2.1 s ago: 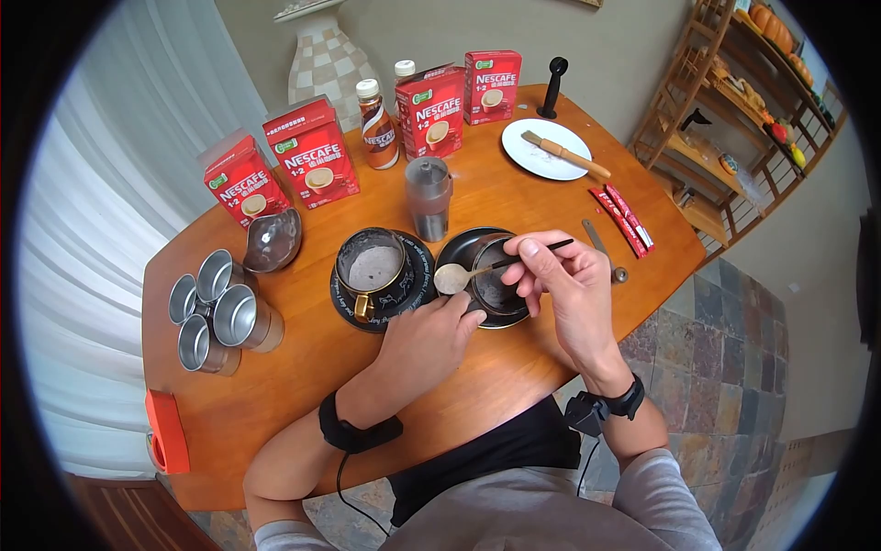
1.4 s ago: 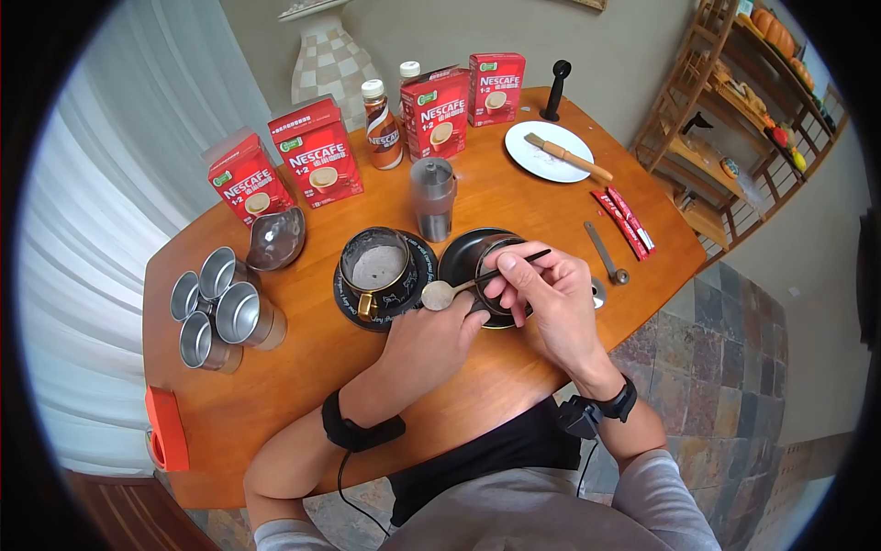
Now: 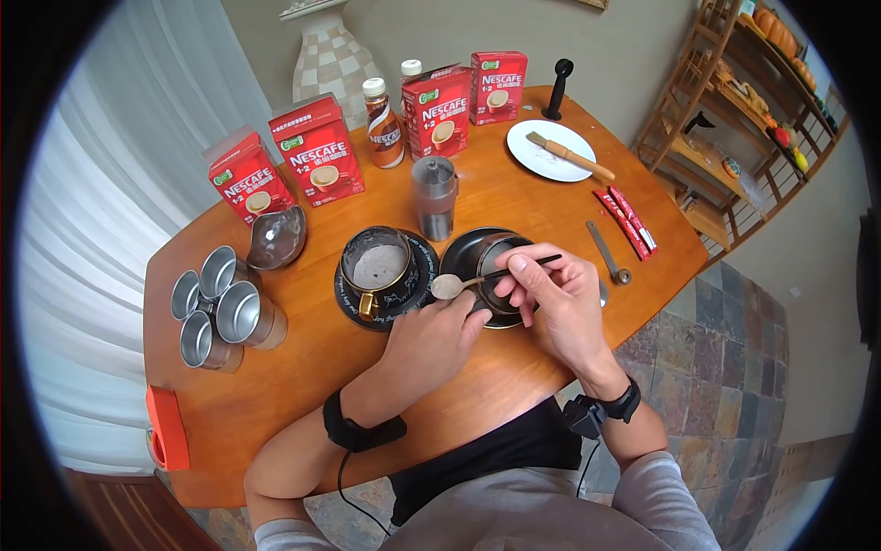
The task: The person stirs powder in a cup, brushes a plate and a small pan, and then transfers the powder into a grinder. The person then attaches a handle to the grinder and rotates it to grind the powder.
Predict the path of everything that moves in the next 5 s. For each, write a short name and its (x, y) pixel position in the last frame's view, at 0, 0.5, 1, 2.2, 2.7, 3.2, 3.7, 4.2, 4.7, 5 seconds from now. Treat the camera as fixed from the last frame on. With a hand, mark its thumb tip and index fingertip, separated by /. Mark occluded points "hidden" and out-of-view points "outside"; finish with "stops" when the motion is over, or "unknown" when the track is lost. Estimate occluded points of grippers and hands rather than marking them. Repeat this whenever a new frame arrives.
small spoon with black handle: (487, 275) (490, 272) (486, 262) (463, 207) (503, 265) stops
left hand: (482, 318)/(464, 313) (482, 318)/(462, 314) (482, 319)/(465, 312) (472, 305)/(453, 306) (440, 279)/(428, 291) (438, 362)/(442, 344) (528, 386)/(542, 400) (665, 406)/(683, 342) (610, 380)/(611, 394) (495, 375)/(488, 386)
right hand: (514, 258)/(497, 263) (517, 254)/(499, 257) (515, 245)/(497, 246) (484, 211)/(472, 205) (535, 266)/(535, 255) (538, 360)/(535, 342) (501, 416)/(487, 373) (695, 322)/(652, 301) (592, 427)/(577, 377) (626, 307)/(590, 326)

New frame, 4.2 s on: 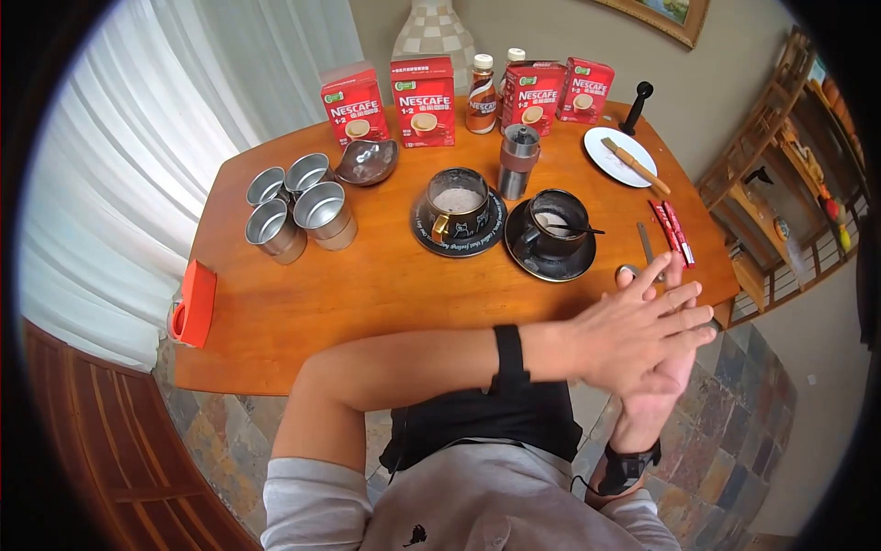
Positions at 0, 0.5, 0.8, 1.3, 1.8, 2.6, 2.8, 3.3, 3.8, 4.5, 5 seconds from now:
black cup with gold handle: (457, 205) (457, 205) (457, 205) (457, 205) (457, 205) (422, 215) (429, 209) stops
black saucer with white lettering: (458, 220) (458, 220) (458, 220) (458, 220) (457, 221) (425, 230) (433, 227) stops
left hand: (677, 379)/(701, 321) (634, 338)/(632, 355) (544, 288)/(533, 305) (411, 219)/(403, 238) (415, 220)/(407, 233) (373, 246)/(377, 255) (381, 251)/(381, 260) (396, 252)/(393, 266) (497, 264)/(501, 246) (538, 235)/(529, 252) (531, 253)/(526, 257)
right hand: (714, 306)/(680, 274) (614, 360)/(608, 318) (658, 281)/(624, 297) (620, 263)/(602, 293) (601, 261)/(592, 291) unknown

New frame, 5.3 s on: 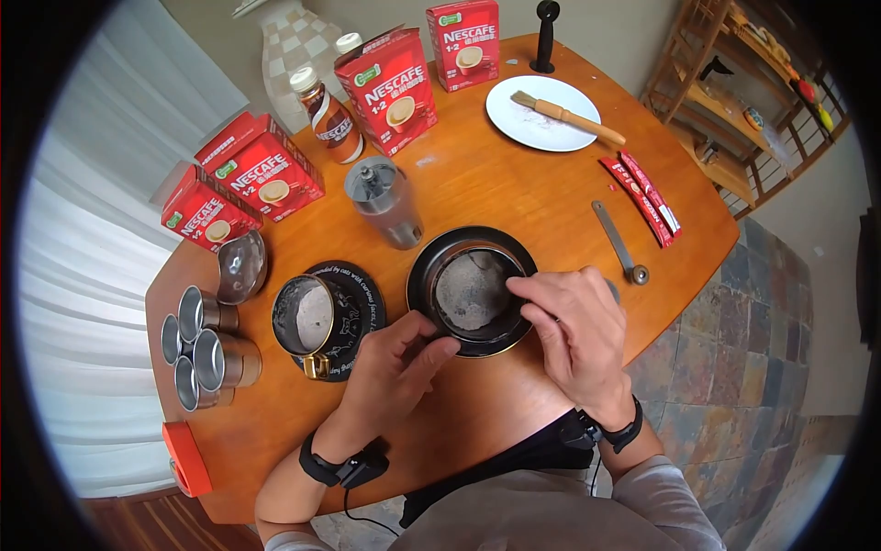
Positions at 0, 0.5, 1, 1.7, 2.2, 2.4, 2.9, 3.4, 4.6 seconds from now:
small spoon with black handle: (501, 280) (501, 287) (487, 323) (478, 311) (488, 319) (480, 323) (510, 309) (506, 312) (517, 302)
right hand: (523, 309)/(519, 287) (524, 322)/(525, 295) (515, 356)/(513, 332) (516, 338)/(512, 319) (524, 342)/(516, 321) (520, 348)/(515, 329) (541, 344)/(538, 327) (536, 350)/(534, 334) (553, 356)/(542, 334)

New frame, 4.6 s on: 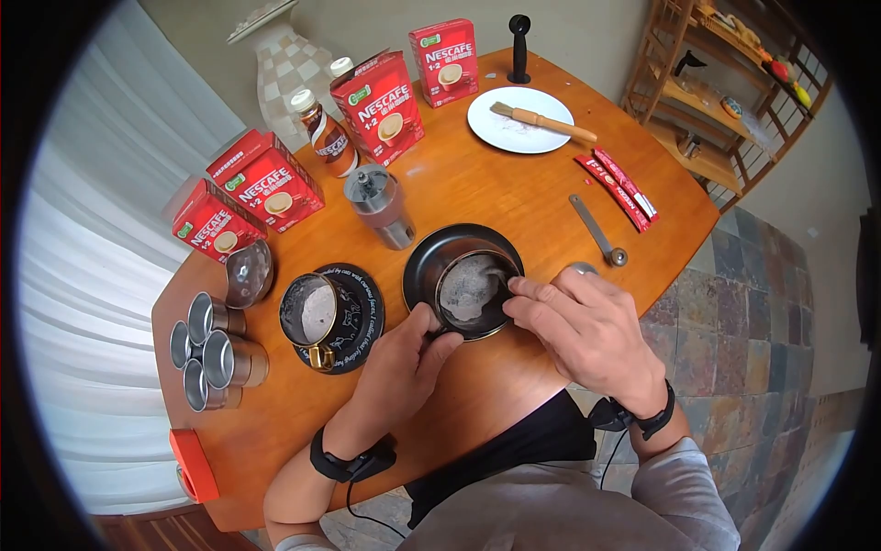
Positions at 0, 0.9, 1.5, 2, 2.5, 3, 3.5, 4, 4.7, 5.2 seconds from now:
small spoon with black handle: (500, 282) (489, 309) (489, 308) (488, 297) (487, 284) (495, 276) (499, 272) (457, 231) (305, 318) (304, 322)
plain black cup: (472, 288) (474, 288) (477, 287) (472, 285) (465, 280) (459, 276) (450, 273) (451, 272) (458, 257) (461, 255)
left hand: (456, 338)/(434, 339) (454, 340)/(433, 340) (457, 341)/(434, 340) (456, 337)/(432, 338) (454, 333)/(434, 334) (447, 323)/(436, 328) (442, 310)/(434, 326) (442, 309)/(434, 322) (441, 317)/(436, 291) (442, 313)/(428, 288)
right hand: (535, 327)/(522, 304) (511, 316)/(510, 307) (515, 308)/(511, 300) (518, 290)/(503, 285) (527, 271)/(511, 266) (539, 262)/(522, 259) (542, 255)/(524, 252) (505, 197)/(485, 203) (316, 308)/(311, 297) (326, 325)/(318, 321)

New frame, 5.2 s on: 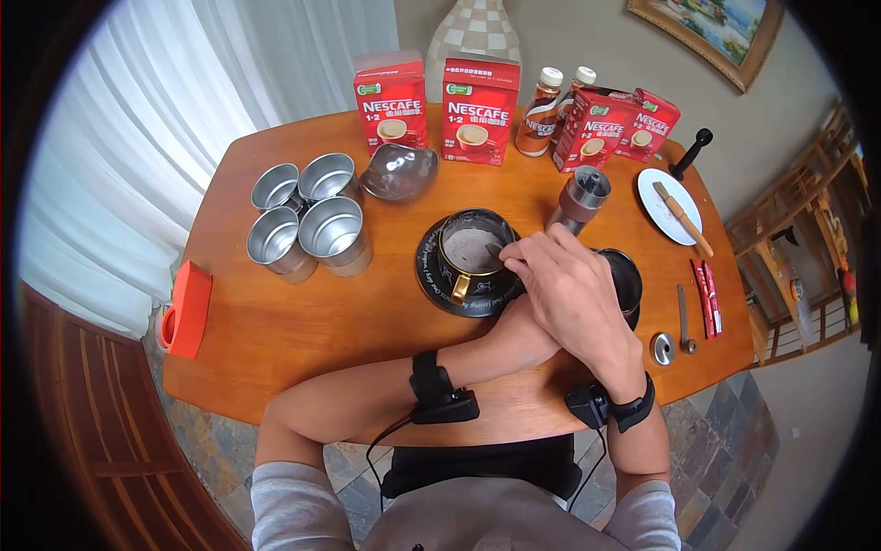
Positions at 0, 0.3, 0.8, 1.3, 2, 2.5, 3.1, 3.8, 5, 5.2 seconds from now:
small spoon with black handle: (497, 252) (496, 251) (508, 252) (524, 256) (657, 305) (628, 312) (617, 312) (617, 296) (612, 300) (610, 305)
left hand: (582, 314)/(577, 289) (580, 317)/(574, 291) (581, 316)/(575, 300) (583, 315)/(577, 304) (587, 317)/(568, 320) stops
right hand: (517, 267)/(516, 260) (518, 268)/(516, 260) (529, 267)/(529, 257) (547, 275)/(548, 265) (672, 322)/(671, 312) (643, 321)/(645, 314) (629, 324)/(629, 316) (629, 311)/(629, 305) (623, 319)/(623, 310) (624, 321)/(621, 312)

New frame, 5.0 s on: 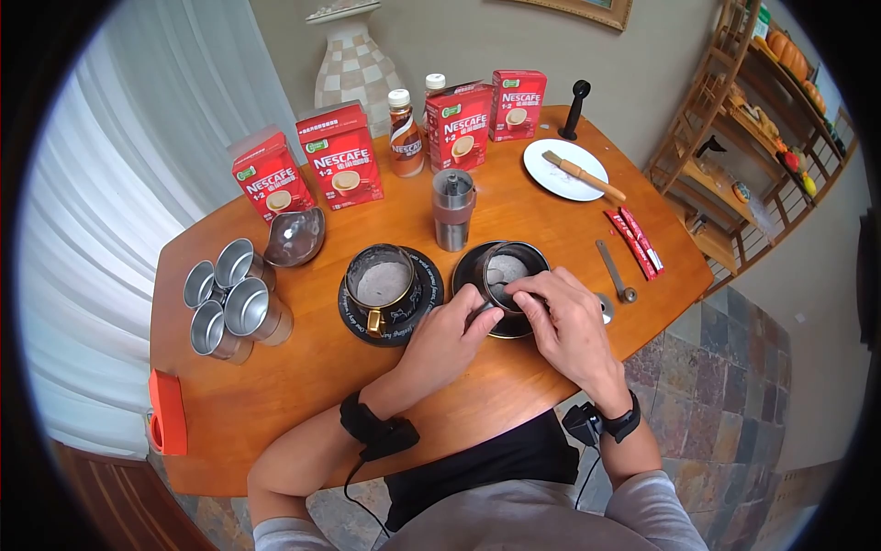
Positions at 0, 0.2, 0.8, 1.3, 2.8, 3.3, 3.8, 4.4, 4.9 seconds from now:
small spoon with black handle: (502, 287) (502, 293) (508, 297) (510, 299) (525, 275) (526, 283) (525, 277) (513, 285) (509, 282)
right hand: (521, 300)/(517, 292) (521, 303)/(516, 295) (526, 307)/(521, 300) (528, 307)/(523, 299) (547, 292)/(541, 280) (548, 300)/(550, 288) (543, 286)/(548, 281) (531, 305)/(529, 295) (525, 300)/(521, 289)

